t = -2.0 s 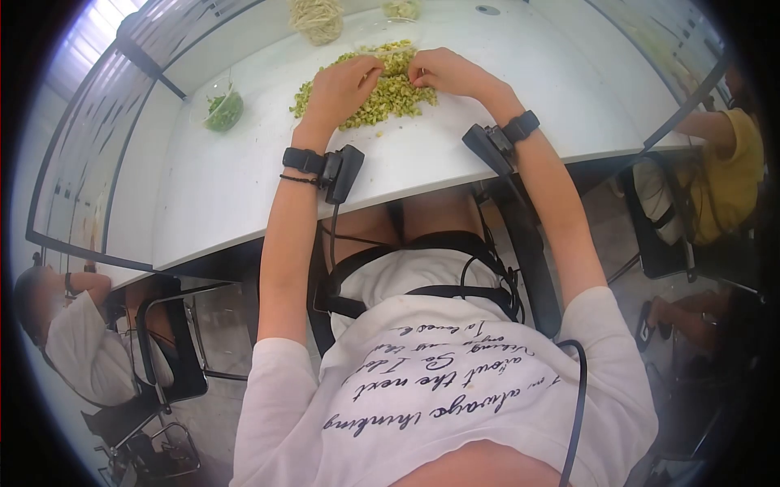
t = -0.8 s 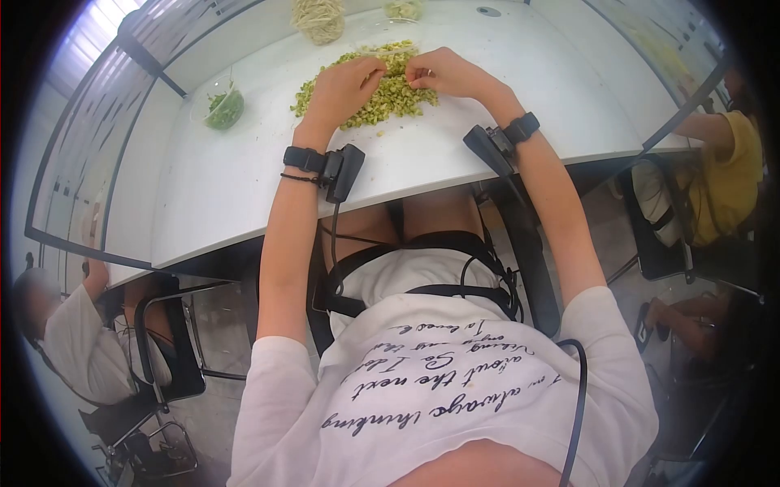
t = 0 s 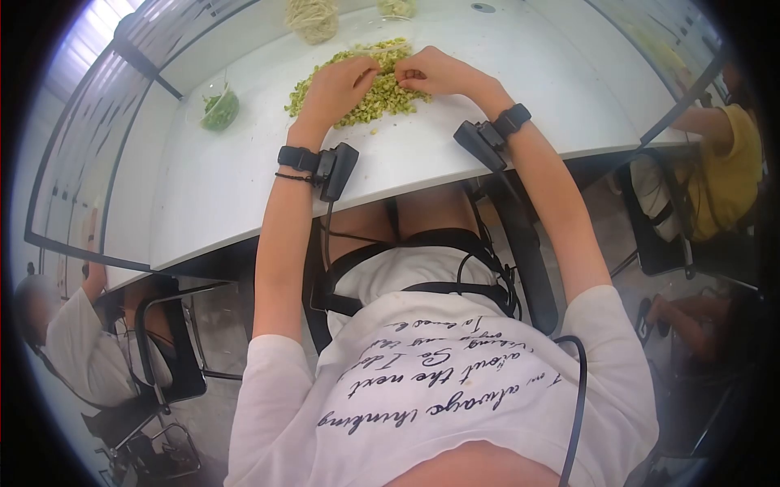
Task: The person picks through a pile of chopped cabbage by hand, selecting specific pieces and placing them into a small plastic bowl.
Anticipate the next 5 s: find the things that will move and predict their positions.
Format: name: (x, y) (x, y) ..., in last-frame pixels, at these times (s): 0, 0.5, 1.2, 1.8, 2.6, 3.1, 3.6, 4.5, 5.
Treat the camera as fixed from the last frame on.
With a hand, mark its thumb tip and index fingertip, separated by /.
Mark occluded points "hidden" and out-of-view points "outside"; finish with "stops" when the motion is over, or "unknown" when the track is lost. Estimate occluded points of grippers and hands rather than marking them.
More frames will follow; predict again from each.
pale cabbage piece: hidden hidden hidden (399, 78) (395, 60) (382, 18) hidden hidden hidden
left hand: (373, 75)/(375, 67) (373, 74)/(375, 68) (375, 75)/(376, 69) (375, 77)/(377, 72) (375, 78)/(376, 74) (376, 78)/(378, 75) (375, 77)/(377, 73) (384, 94)/(381, 76) (368, 74)/(370, 64)
right hand: (403, 85)/(403, 82) (401, 77)/(401, 73) (400, 79)/(400, 78) (405, 82)/(401, 77) (399, 60)/(398, 57) (388, 21)/(384, 19) (386, 38)/(394, 35) (394, 89)/(384, 82) (390, 74)/(383, 71)

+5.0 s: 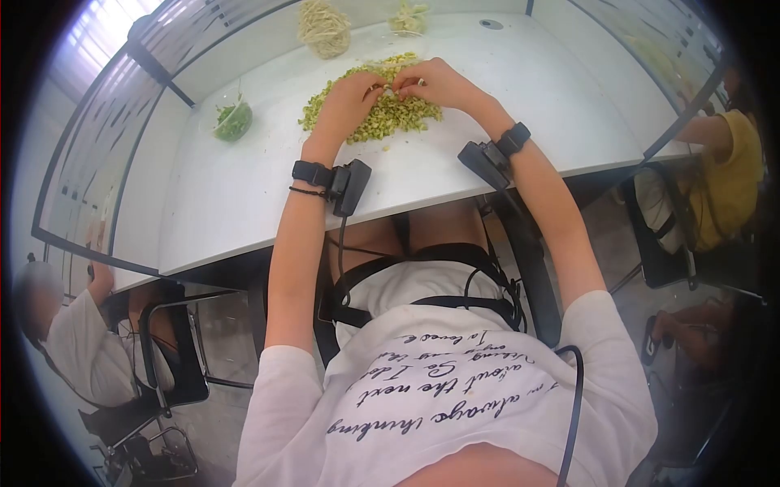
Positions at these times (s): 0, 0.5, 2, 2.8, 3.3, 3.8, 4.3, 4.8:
thin pale cabbage strip: (390, 88) (388, 85) (391, 45) hidden hidden hidden hidden hidden
left hand: (380, 91)/(382, 81) (377, 87)/(376, 79) (373, 62)/(386, 45) (395, 100)/(397, 93) (390, 94)/(394, 83) (395, 100)/(395, 89) (382, 94)/(385, 86) (383, 89)/(385, 87)
right hand: (401, 92)/(395, 88) (401, 91)/(397, 87) (399, 70)/(398, 58) (401, 78)/(398, 73) (403, 106)/(399, 94) (401, 118)/(400, 98) (400, 96)/(397, 91) (399, 101)/(392, 91)

